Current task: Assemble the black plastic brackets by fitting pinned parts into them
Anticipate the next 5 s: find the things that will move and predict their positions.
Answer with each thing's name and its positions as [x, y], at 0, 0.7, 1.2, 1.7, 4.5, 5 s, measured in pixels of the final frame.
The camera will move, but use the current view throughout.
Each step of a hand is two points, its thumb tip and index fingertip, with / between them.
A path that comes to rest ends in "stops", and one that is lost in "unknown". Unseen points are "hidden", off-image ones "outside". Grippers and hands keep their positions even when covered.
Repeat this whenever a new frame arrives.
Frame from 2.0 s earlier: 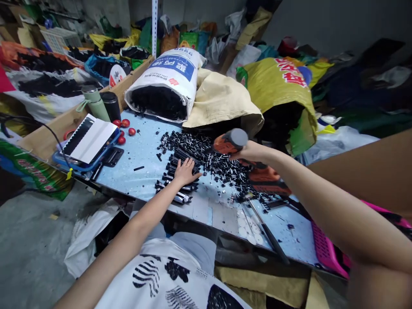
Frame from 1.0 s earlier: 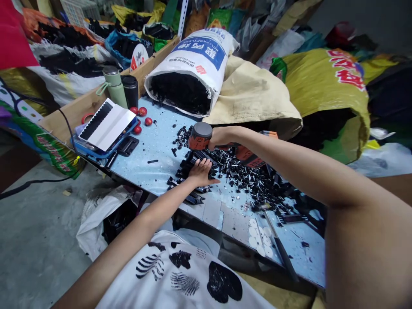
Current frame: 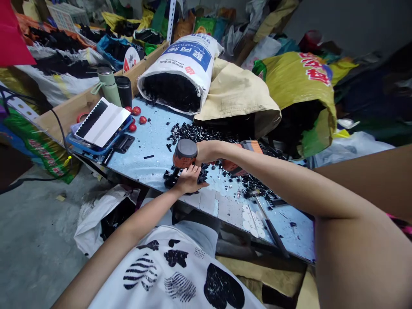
orange and grey cordless drill: [207, 155] [203, 162] [243, 145] [240, 151] [318, 214] [315, 217]
bunch of assembled black brackets: [183, 178] [183, 178] [183, 178] [183, 178] [183, 178] [189, 167]
left hand: [209, 184]/[201, 167] [206, 182]/[201, 169] [202, 158]/[202, 149] [200, 158]/[201, 150] [191, 189]/[191, 184] [185, 192]/[185, 188]
right hand: [196, 168]/[195, 163] [196, 174]/[196, 172] [231, 150]/[236, 148] [231, 157]/[235, 157] [319, 199]/[348, 203] [201, 153]/[199, 146]

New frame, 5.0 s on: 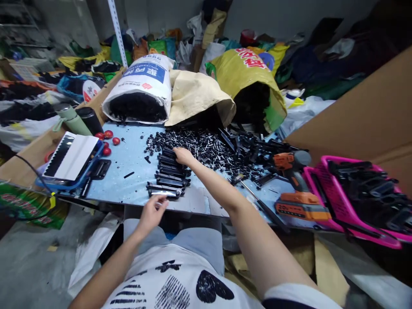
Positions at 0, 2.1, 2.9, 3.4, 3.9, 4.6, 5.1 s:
left hand: [166, 200]/[166, 196] [104, 232]/[102, 239] [154, 135]/[148, 130] [171, 142]/[167, 139] [130, 139]/[126, 136] [166, 147]/[164, 144] [149, 131]/[137, 126]
right hand: [177, 157]/[174, 151] [130, 241]/[128, 223] [204, 200]/[205, 189] [195, 139]/[195, 134] [182, 120]/[182, 123] [205, 190]/[199, 189] [213, 200]/[209, 193]

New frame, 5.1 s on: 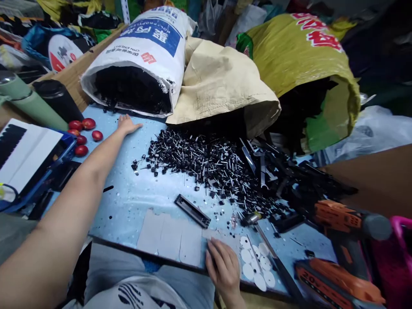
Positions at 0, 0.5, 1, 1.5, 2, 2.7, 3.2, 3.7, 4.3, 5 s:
long black plastic bracket: [192, 211] [192, 211] [192, 211] [186, 209] [180, 214] [195, 240] [179, 238] [183, 231] [180, 237] [185, 232]
small black plastic insert: hidden hidden [142, 132] [127, 159] [127, 152] [146, 218] [164, 233] [175, 237] [174, 247] [183, 236]
left hand: [143, 125]/[128, 115] [150, 111]/[140, 108] [142, 139]/[144, 136] [128, 164]/[130, 159] [132, 154]/[126, 149] [149, 217]/[152, 214] [165, 242]/[169, 222] [170, 249]/[176, 230] [167, 254]/[177, 242] [177, 252]/[187, 235]
right hand: [210, 253]/[207, 244] [209, 248]/[205, 240] [211, 251]/[207, 248] [188, 221]/[189, 206] [177, 224]/[181, 199] [196, 257]/[197, 240] [174, 236]/[172, 210] [175, 247]/[175, 219] [176, 256]/[179, 219] [181, 245]/[188, 209]

